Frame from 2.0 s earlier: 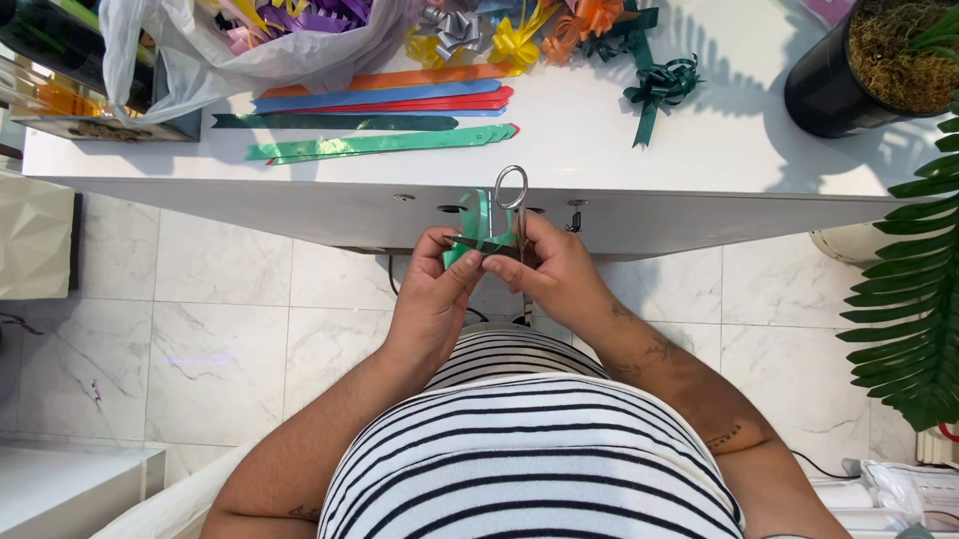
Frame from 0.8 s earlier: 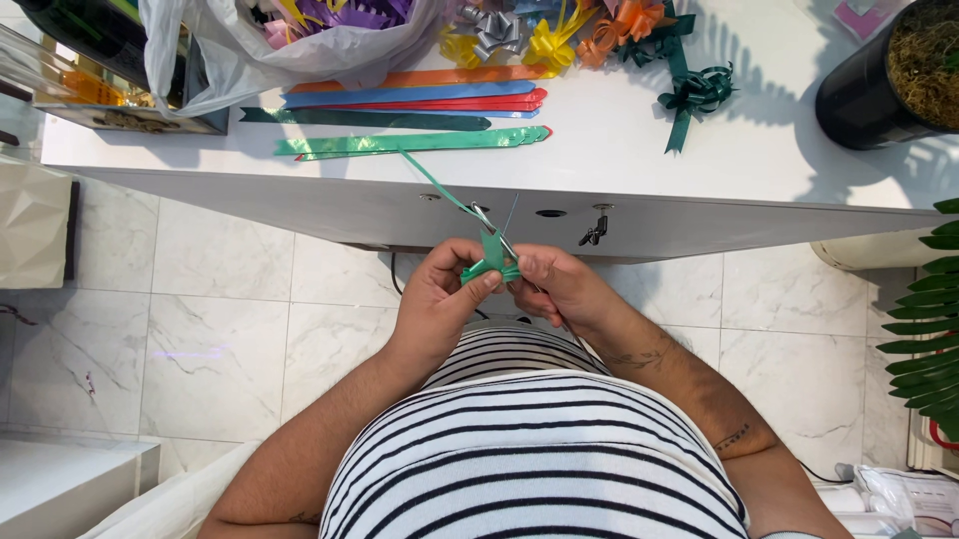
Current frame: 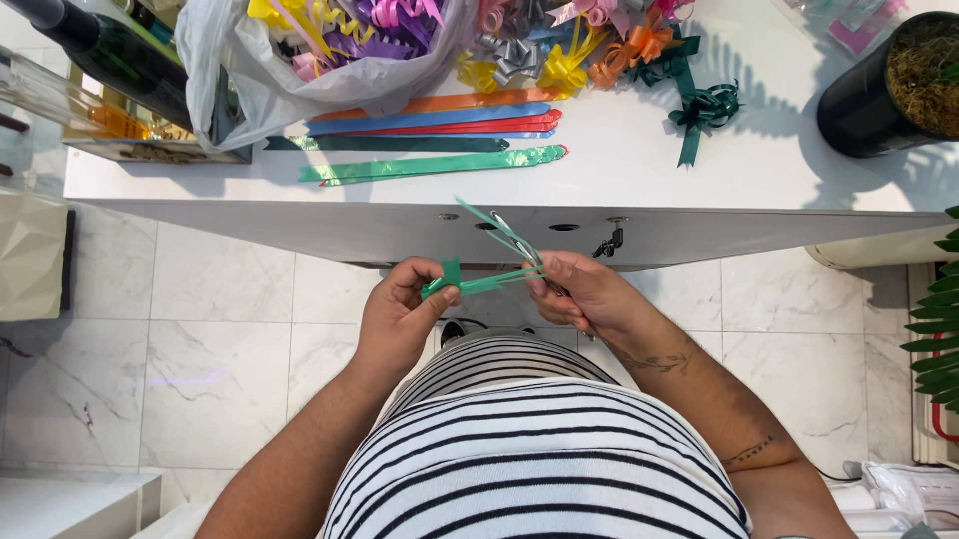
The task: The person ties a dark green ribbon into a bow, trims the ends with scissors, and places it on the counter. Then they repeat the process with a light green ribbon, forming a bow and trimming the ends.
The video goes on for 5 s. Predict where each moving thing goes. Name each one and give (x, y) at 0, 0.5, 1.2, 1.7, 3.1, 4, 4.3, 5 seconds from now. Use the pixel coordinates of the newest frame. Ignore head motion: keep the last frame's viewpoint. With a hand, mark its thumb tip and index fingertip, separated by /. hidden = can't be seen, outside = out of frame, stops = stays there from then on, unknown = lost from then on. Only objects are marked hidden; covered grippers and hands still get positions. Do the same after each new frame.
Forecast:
silver metal scissors: (542, 271) (671, 240) (496, 293) (497, 287) (688, 297) (591, 262) (572, 282) (543, 296)
light green ribbon bow: (448, 281) (358, 272) (384, 265) (391, 263) (351, 237) (402, 252) (405, 252) (410, 225)
left hand: (455, 287)/(446, 275) (360, 282)/(347, 272) (374, 270)/(378, 246) (391, 273)/(392, 254) (349, 245)/(343, 231) (393, 260)/(407, 240) (394, 255)/(404, 238) (394, 217)/(412, 213)
right hand: (545, 253)/(541, 291) (708, 197)/(655, 240) (462, 299)/(482, 299) (461, 281)/(485, 287) (753, 269)/(679, 292) (546, 256)/(563, 229) (561, 262)/(551, 253) (522, 298)/(528, 292)

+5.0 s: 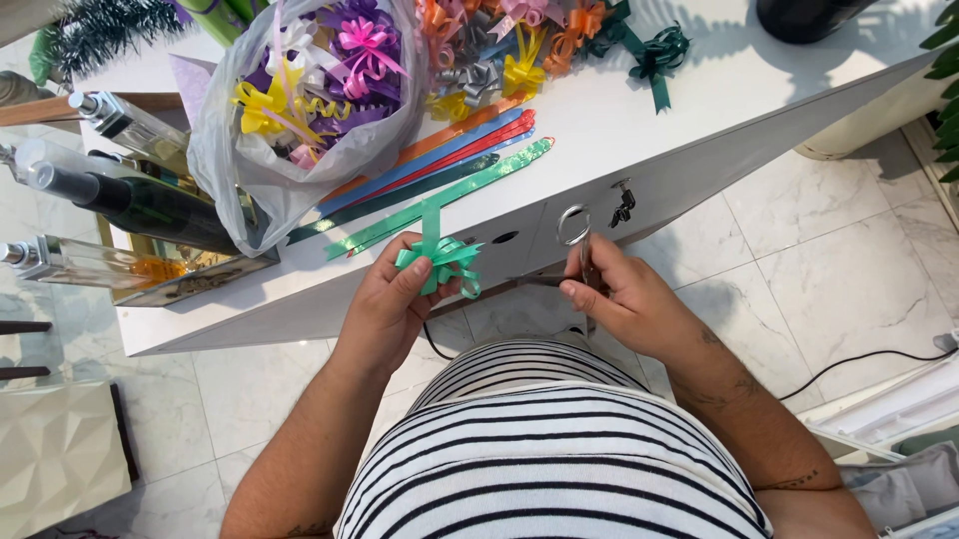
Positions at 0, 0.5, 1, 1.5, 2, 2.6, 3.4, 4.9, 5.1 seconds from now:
silver metal scissors: (584, 279) (606, 269) (576, 261) (566, 255) (542, 254) (595, 264) (691, 222) (633, 127) (629, 123)
light green ribbon bow: (441, 260) (453, 246) (477, 237) (475, 239) (482, 247) (450, 267) (454, 251) outside (492, 38)
left hand: (425, 258)/(437, 250) (440, 244)/(453, 229) (463, 235)/(479, 216) (457, 242)/(473, 221) (468, 253)/(473, 232) (431, 253)/(439, 249) (452, 266)/(459, 241) outside/(520, 5) (485, 37)/(487, 28)
right hand: (566, 287)/(569, 280) (578, 284)/(588, 267) (537, 273)/(555, 266) (534, 261)/(553, 256) (513, 248)/(527, 260) (607, 255)/(595, 281) (675, 224)/(672, 224) (590, 147)/(593, 142) (596, 132)/(590, 127)

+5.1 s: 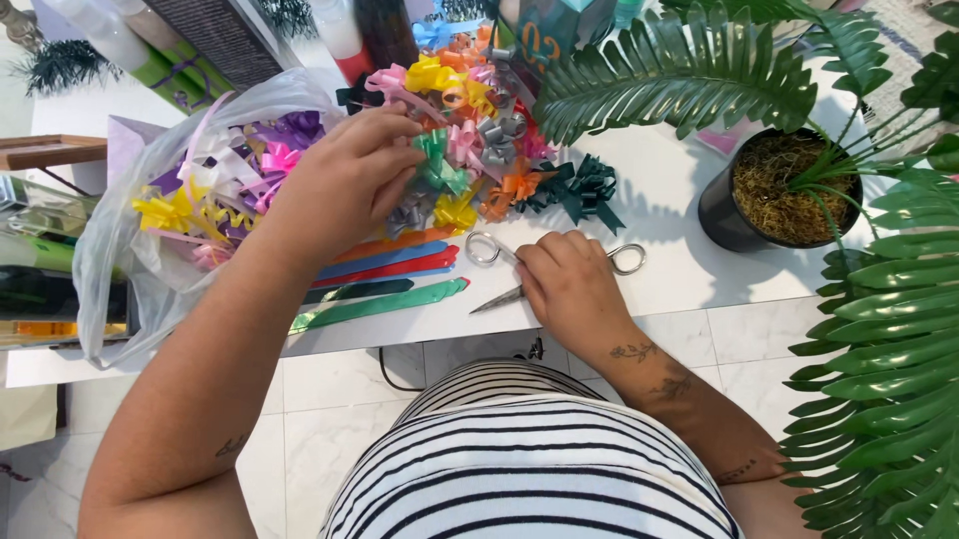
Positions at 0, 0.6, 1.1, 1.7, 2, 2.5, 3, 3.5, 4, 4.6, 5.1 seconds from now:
silver metal scissors: (545, 279) (577, 256) stops
light green pull-bow ribbon: (379, 304) (377, 304) (376, 323) (384, 379) (406, 399) (436, 401) (512, 389) (541, 383) (547, 403) (545, 408) (549, 422)
left hand: (413, 169)/(419, 160) (323, 338)/(334, 329) (366, 383)/(384, 353) (364, 386)/(380, 383) (397, 407)/(405, 398) (396, 385)/(405, 379) (499, 368)/(505, 365) (534, 406)/(541, 399) (552, 436)/(548, 415) (551, 449)/(552, 432) (552, 444)/(548, 433)
right hand: (522, 268)/(520, 259) (428, 309)/(424, 291) (436, 298)/(440, 293) (413, 411)/(415, 392) (378, 397)/(388, 387) (409, 393)/(406, 387) (518, 409)/(513, 407) (557, 417)/(553, 429) (577, 447)/(572, 431) (565, 443)/(559, 448) (559, 438)/(552, 440)

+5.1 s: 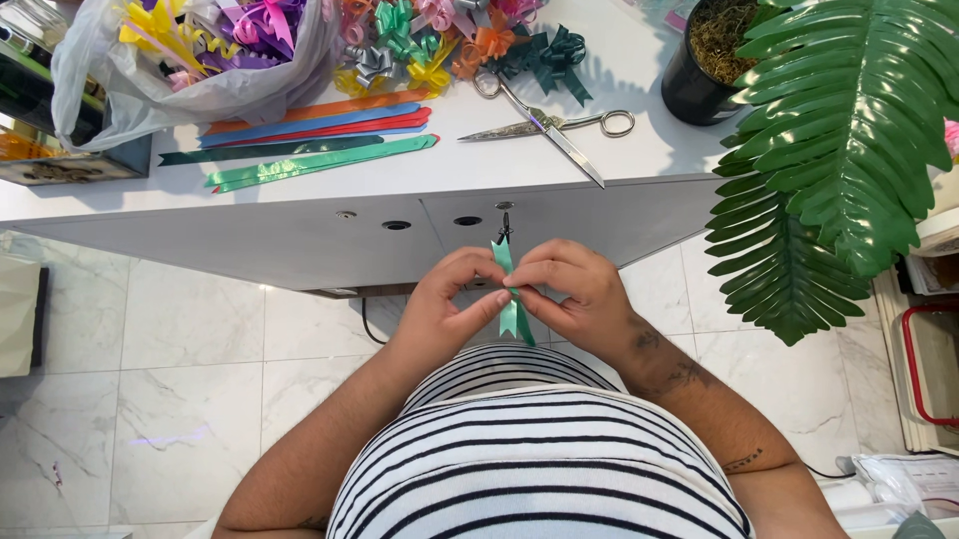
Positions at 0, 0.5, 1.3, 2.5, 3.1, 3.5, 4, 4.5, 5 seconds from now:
light green pull-bow ribbon: (511, 296) (507, 312) (540, 308) (426, 274) (356, 276) (337, 290) (335, 299) (354, 303) (344, 310)
left hand: (508, 294)/(505, 285) (501, 304)/(505, 296) (523, 291)/(519, 282) (417, 255)/(421, 245) (375, 263)/(371, 264) (358, 280)/(357, 279) (359, 287)/(358, 286) (374, 294)/(371, 296) (354, 301)/(351, 300)
right hand: (514, 284)/(507, 283) (506, 300)/(502, 294) (522, 275)/(519, 270) (387, 217)/(383, 210) (349, 219)/(344, 213) (354, 195)/(354, 193) (418, 155)/(420, 156) (487, 146)/(487, 147) (511, 196)/(514, 193)

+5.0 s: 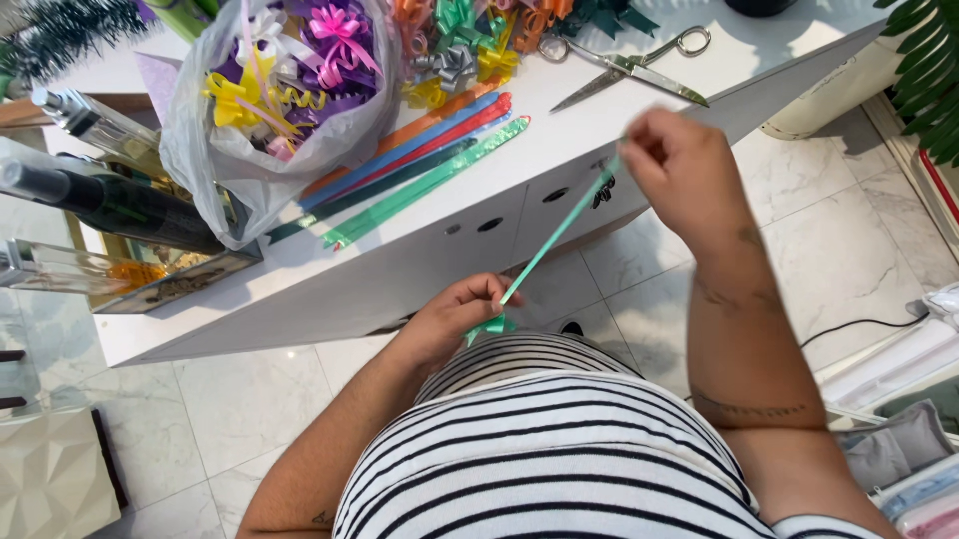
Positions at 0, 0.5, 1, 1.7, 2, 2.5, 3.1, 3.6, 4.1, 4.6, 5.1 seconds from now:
light green pull-bow ribbon: (496, 320) (501, 321) (523, 314) (600, 283) (626, 246) (625, 177) (623, 197) (668, 222) (669, 233) (666, 246) (669, 283)
left hand: (499, 309)/(495, 310) (506, 305)/(511, 301) (532, 303)/(526, 305) (614, 275)/(615, 272) (621, 250)/(611, 246) (618, 182)/(617, 178) (618, 193)/(606, 193) (654, 213)/(654, 206) (655, 233)/(655, 215) (647, 241)/(651, 226) (661, 275)/(672, 264)
right hand: (625, 150)/(626, 146) (508, 297)/(500, 292) (538, 283)/(534, 272) (653, 216)/(650, 216) (707, 210)/(694, 209) (659, 191)/(669, 188) (655, 218)/(650, 215) (683, 197)/(672, 204) (673, 200)/(662, 205) (661, 222)/(652, 219) (671, 252)/(672, 257)

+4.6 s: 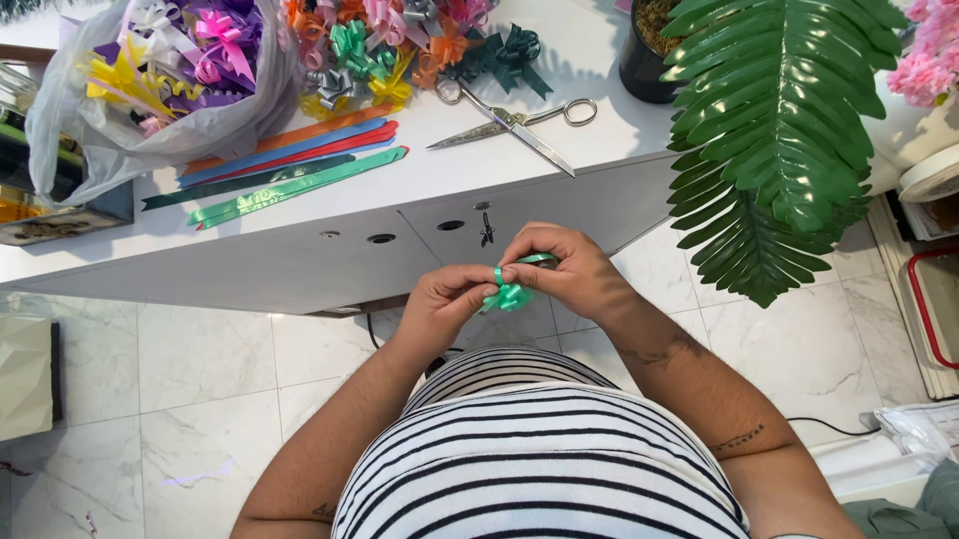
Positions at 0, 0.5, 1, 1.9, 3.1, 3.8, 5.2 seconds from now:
light green pull-bow ribbon: (508, 293) (501, 329) (504, 318) (415, 255) (313, 289) (343, 320) (345, 328)
left hand: (496, 285)/(503, 271) (500, 320)/(512, 312) (503, 314)/(507, 303) (416, 272)/(414, 248) (347, 297)/(344, 289) (360, 314)/(362, 296) (349, 322)/(343, 320)
right hand: (501, 269)/(498, 265) (507, 301)/(504, 305) (515, 295)/(513, 299) (425, 281)/(416, 278) (299, 320)/(291, 272) (351, 287)/(364, 303) (356, 303)/(355, 323)

